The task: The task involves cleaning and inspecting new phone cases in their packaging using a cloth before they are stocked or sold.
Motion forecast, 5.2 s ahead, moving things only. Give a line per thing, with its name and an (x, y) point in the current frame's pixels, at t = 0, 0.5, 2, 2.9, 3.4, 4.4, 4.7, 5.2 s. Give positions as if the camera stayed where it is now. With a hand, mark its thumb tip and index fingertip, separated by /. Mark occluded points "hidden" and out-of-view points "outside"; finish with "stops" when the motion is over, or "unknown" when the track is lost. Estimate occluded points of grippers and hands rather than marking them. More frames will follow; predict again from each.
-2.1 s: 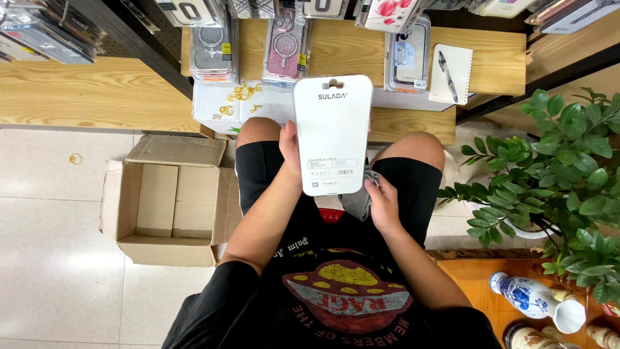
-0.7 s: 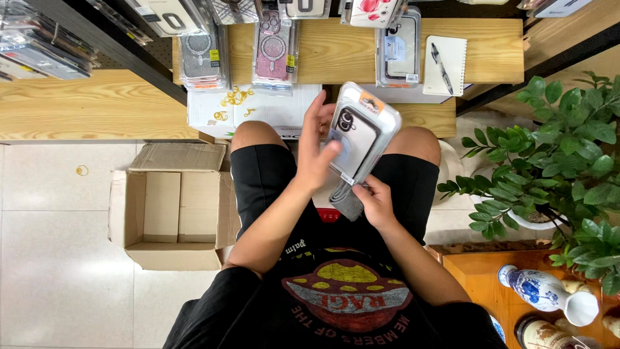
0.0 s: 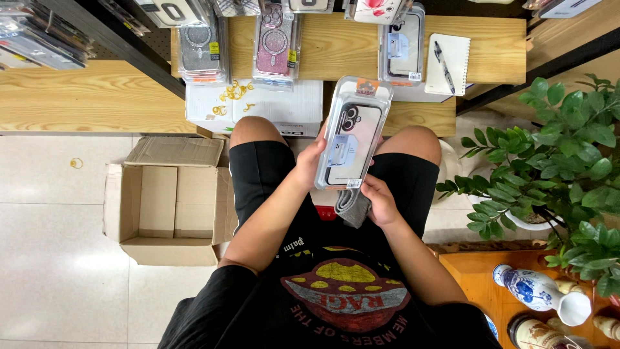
SULADA packaged clear phone case: (353, 134) (360, 117) (347, 130) (338, 121) (352, 111) (393, 72) (404, 43) (406, 42)
grey cleaning cloth: (352, 207) (347, 199) (353, 213) (344, 197) (343, 200) (392, 144) (402, 106) (404, 107)
left hand: (327, 144)/(349, 108) (342, 173)/(354, 108) (304, 142)/(331, 124) (306, 106)/(323, 104) (317, 121)/(328, 99) (343, 124)/(346, 113) (347, 130)/(351, 123) (356, 139)/(359, 130)
right hand: (359, 184)/(348, 175) (351, 183)/(345, 171) (346, 183)/(342, 176) (345, 183)/(341, 173) (345, 181)/(343, 169) (406, 116)/(401, 116) (419, 82)/(416, 81) (419, 78)/(415, 83)

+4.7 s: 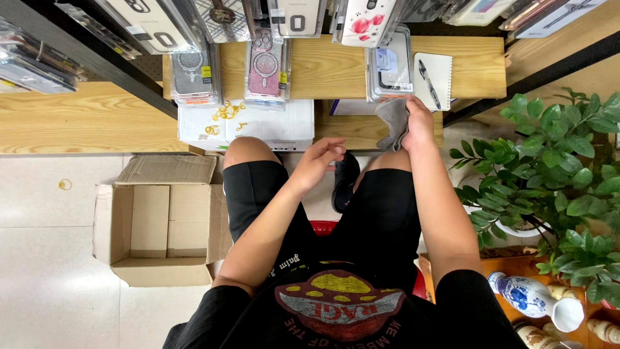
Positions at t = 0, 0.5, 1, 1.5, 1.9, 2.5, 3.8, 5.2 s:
SULADA packaged clear phone case: (391, 62) (394, 61) (393, 61) (393, 61) (393, 61) (369, 115) (309, 158) hidden
grey cleaning cloth: (392, 122) (394, 123) (352, 146) (337, 104) (344, 67) (339, 65) stops
stack of packaged phone cases: (385, 70) (385, 70) (385, 70) (385, 70) (385, 70) (368, 117) (318, 153) (316, 159)
left hand: (340, 148)/(343, 141) (349, 156)/(352, 147) (353, 143)/(350, 139) (333, 87)/(334, 81) (345, 62)/(329, 44) (362, 97)/(341, 100) (298, 151)/(307, 138) (300, 147)/(289, 128)
right hand: (407, 99)/(404, 98) (407, 95)/(404, 99) (351, 132)/(360, 113) (408, 89)/(425, 92) (403, 83)/(395, 99) (375, 141)/(384, 135) (361, 161)/(345, 135) (329, 168)/(346, 139)

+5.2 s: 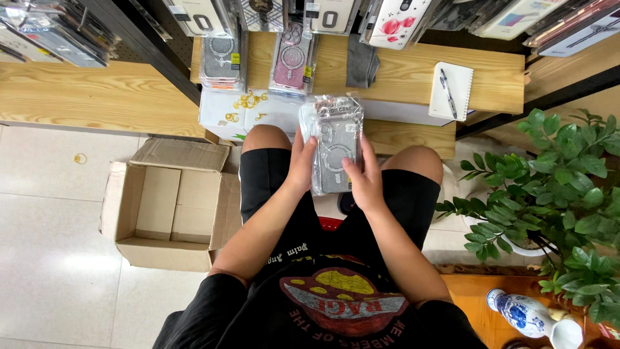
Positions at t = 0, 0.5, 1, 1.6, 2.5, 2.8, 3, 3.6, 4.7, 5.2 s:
stack of packaged phone cases: (333, 145) (299, 152) (312, 155) (359, 141) (352, 146) (353, 148) (348, 148) (346, 149) (345, 149) (340, 151)
left hand: (319, 132)/(308, 116) (305, 184)/(274, 125) (317, 165)/(288, 115) (249, 108)/(248, 102) (318, 124)/(320, 125) (337, 138)/(336, 139) (334, 141)/(331, 139) (337, 145)/(331, 140) (333, 139)/(332, 140) (329, 139)/(328, 142)
right hand: (343, 159)/(363, 132) (303, 179)/(322, 133) (321, 174)/(342, 126) (365, 141)/(378, 117) (372, 145)/(373, 120) (375, 148)/(371, 123) (368, 144)/(367, 120) (369, 144)/(361, 124) (364, 145)/(355, 126) (358, 149)/(352, 130)

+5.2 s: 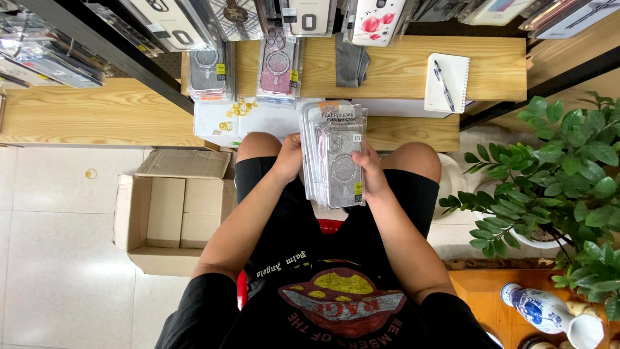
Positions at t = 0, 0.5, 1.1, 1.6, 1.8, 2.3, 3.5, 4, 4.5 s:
stack of packaged phone cases: (333, 155) (333, 156) (343, 152) (317, 185) (299, 228) (307, 287) (311, 284) stops
yellow rubber band: hidden hidden hidden (273, 143) (278, 171) (320, 231) (335, 233) (331, 235) (356, 239)
left hand: (322, 143)/(321, 147) (323, 144)/(322, 146) (310, 142)/(307, 141) (269, 140)/(269, 142) (273, 166)/(274, 166) (318, 229)/(318, 229) (325, 231)/(326, 237) (325, 231)/(326, 237) (328, 236)/(328, 234)
right hand: (350, 153)/(344, 133) (352, 152)/(342, 134) (362, 151)/(350, 133) (320, 213)/(333, 158) (313, 255)/(314, 203) (348, 281)/(314, 240) (343, 233)/(343, 236) (337, 248)/(345, 250) (347, 256)/(339, 210)

